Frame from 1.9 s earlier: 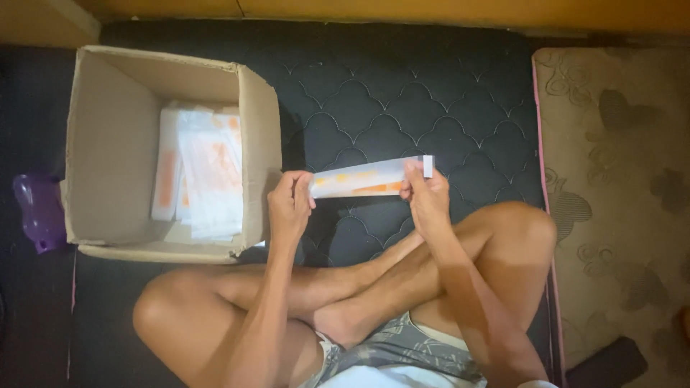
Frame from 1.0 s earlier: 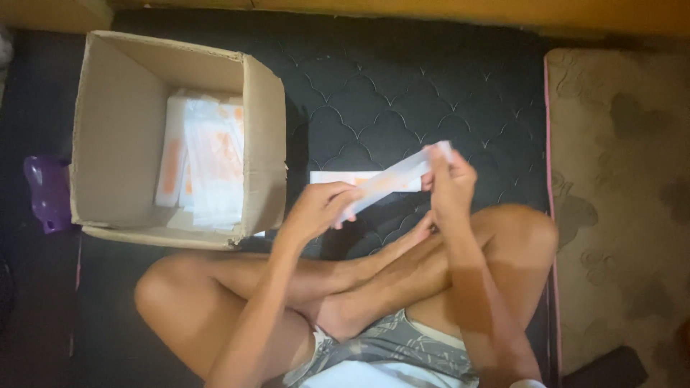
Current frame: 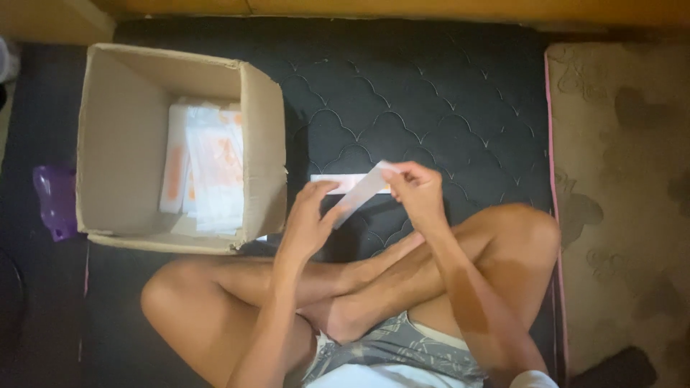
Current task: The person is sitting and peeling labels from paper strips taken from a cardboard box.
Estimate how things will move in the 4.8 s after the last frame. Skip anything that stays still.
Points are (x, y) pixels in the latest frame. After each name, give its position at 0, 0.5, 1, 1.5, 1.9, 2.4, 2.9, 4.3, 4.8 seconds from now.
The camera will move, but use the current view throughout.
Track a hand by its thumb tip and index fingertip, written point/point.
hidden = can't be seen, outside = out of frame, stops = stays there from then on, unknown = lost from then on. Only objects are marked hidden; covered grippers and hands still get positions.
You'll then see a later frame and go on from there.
translucent strip with orange print: (367, 189) (359, 187) (326, 184) (338, 178) (359, 180) (370, 181) (369, 184) stops
left hand: (344, 204)/(339, 186) (350, 189)/(354, 188) (291, 173)/(296, 175) (293, 175)/(301, 177) (303, 177)/(310, 175) (331, 191)/(316, 180) (356, 206)/(363, 158) (351, 203)/(347, 171) (264, 190)/(239, 176)
right hand: (384, 172)/(385, 169) (394, 178)/(365, 181) (371, 196)/(366, 188) (398, 171)/(391, 164) (416, 168)/(419, 153) (415, 175)/(410, 169) (393, 208)/(390, 165) (390, 206)/(388, 163) (227, 207)/(244, 153)

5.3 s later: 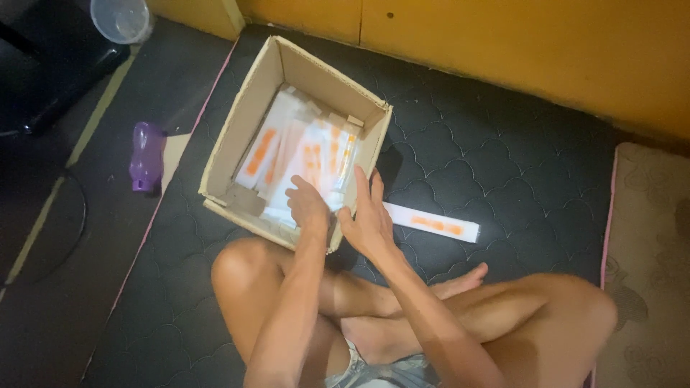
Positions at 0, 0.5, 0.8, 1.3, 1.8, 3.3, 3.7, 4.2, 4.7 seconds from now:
translucent strip with orange print: (313, 172) (314, 166) (328, 181) (447, 196) (442, 205) (447, 211) (444, 212) (451, 199) (444, 211)
left hand: (318, 200)/(301, 187) (321, 194)/(318, 199) (310, 167)/(317, 160) (431, 198)/(435, 178) (410, 198)/(416, 195) (446, 196)/(447, 206) (408, 210)/(407, 213) (404, 195)/(410, 203) (401, 202)/(407, 203)
right hand: (346, 212)/(358, 167) (346, 211)/(357, 166) (344, 211)/(357, 164) (476, 195)/(471, 180) (468, 202)/(476, 191) (455, 203)/(453, 200) (503, 198)/(499, 194) (511, 202)/(493, 195) (448, 199)/(434, 203)

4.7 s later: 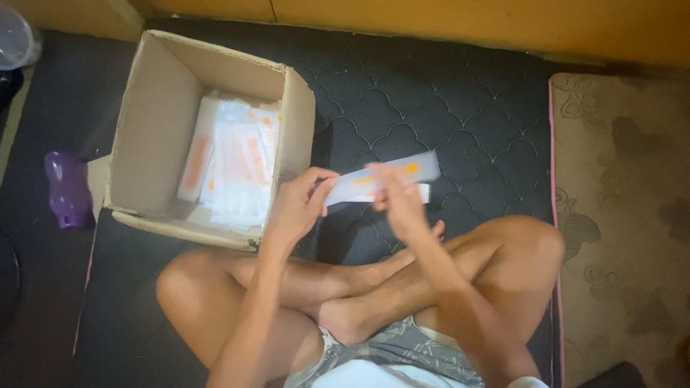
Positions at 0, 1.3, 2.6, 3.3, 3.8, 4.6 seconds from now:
translucent strip with orange print: (379, 179) (358, 176) (385, 171) (377, 199) (375, 193) (351, 175)
left hand: (331, 178)/(339, 179) (390, 186)/(381, 168) (332, 183)/(330, 164) (372, 179)/(383, 176) (365, 177)/(358, 154) (332, 160)/(346, 148)
right hand: (383, 166)/(372, 172) (404, 178)/(400, 170) (429, 162)/(426, 163) (391, 178)/(382, 176) (382, 188)/(375, 187) (366, 194)/(352, 190)

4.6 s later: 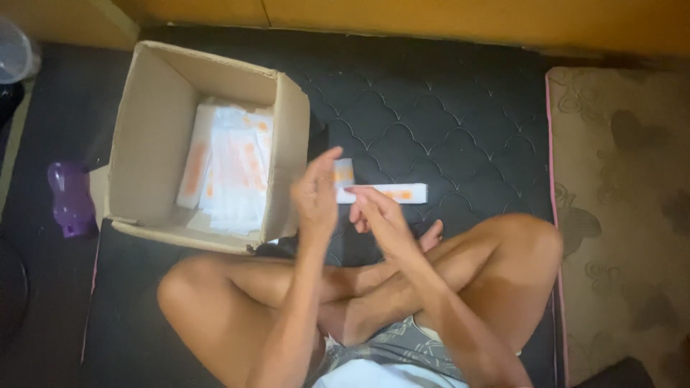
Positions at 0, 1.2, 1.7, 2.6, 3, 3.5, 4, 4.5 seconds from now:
translucent strip with orange print: (344, 177) (399, 185) (374, 190) (372, 204) (365, 194) (365, 209) (352, 180) (335, 185)
left hand: (324, 163)/(338, 151) (376, 191)/(381, 193) (345, 198)/(350, 192) (367, 177)/(369, 169) (330, 160)/(341, 163) (300, 162)/(328, 160) (302, 171)/(304, 166) (395, 194)/(391, 169)
right hand: (360, 196)/(346, 192) (431, 169)/(428, 174) (419, 170)/(404, 163) (379, 187)/(378, 189) (374, 199)/(361, 206) (369, 208)/(362, 215) (401, 208)/(397, 195) (391, 197)/(387, 193)

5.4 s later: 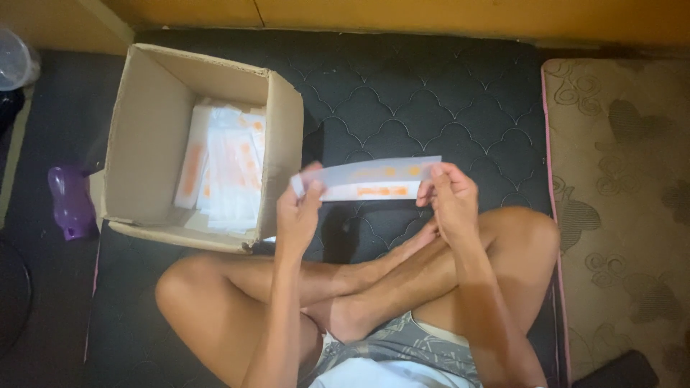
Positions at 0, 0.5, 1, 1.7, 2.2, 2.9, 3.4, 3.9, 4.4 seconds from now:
translucent strip with orange print: (368, 172) (364, 188) (370, 183) (371, 186) (370, 174) (339, 198) (329, 191) (360, 189) (359, 194)
left hand: (317, 182)/(319, 168) (374, 184)/(373, 196) (317, 191)/(328, 193) (322, 197)/(330, 191) (335, 190)/(340, 184) (275, 160)/(292, 155) (366, 199)/(362, 176) (310, 187)/(318, 183) (373, 196)/(367, 176)
right hand: (437, 168)/(427, 168) (405, 176)/(394, 178) (433, 162)/(424, 163) (425, 159)/(409, 153) (370, 167)/(366, 176) (382, 198)/(384, 210) (373, 196)/(375, 189) (403, 187)/(405, 182) (379, 200)/(371, 192)

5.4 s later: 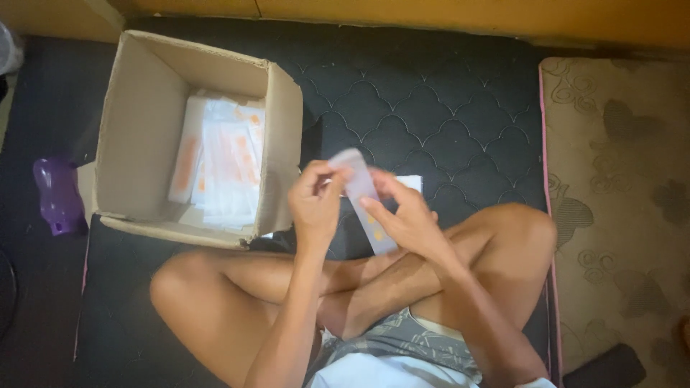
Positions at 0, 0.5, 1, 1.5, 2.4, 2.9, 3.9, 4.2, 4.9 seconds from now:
translucent strip with orange print: (365, 203) (333, 187) (354, 187) (335, 193) (370, 184) (375, 186) (368, 189) (367, 189) (358, 192)
left hand: (350, 171)/(343, 170) (344, 189)/(346, 174) (359, 185)/(362, 179) (368, 179)/(373, 170) (344, 182)/(333, 166) (346, 200)/(348, 176) (349, 205)/(349, 179) (347, 203)/(349, 179) (261, 181)/(247, 181)
right hand: (362, 202)/(361, 173) (388, 192)/(375, 184) (376, 175)/(368, 166) (406, 176)/(399, 166) (414, 171)/(416, 167) (413, 181)/(419, 172) (391, 202)/(388, 182) (391, 204)/(387, 184) (272, 195)/(279, 138)

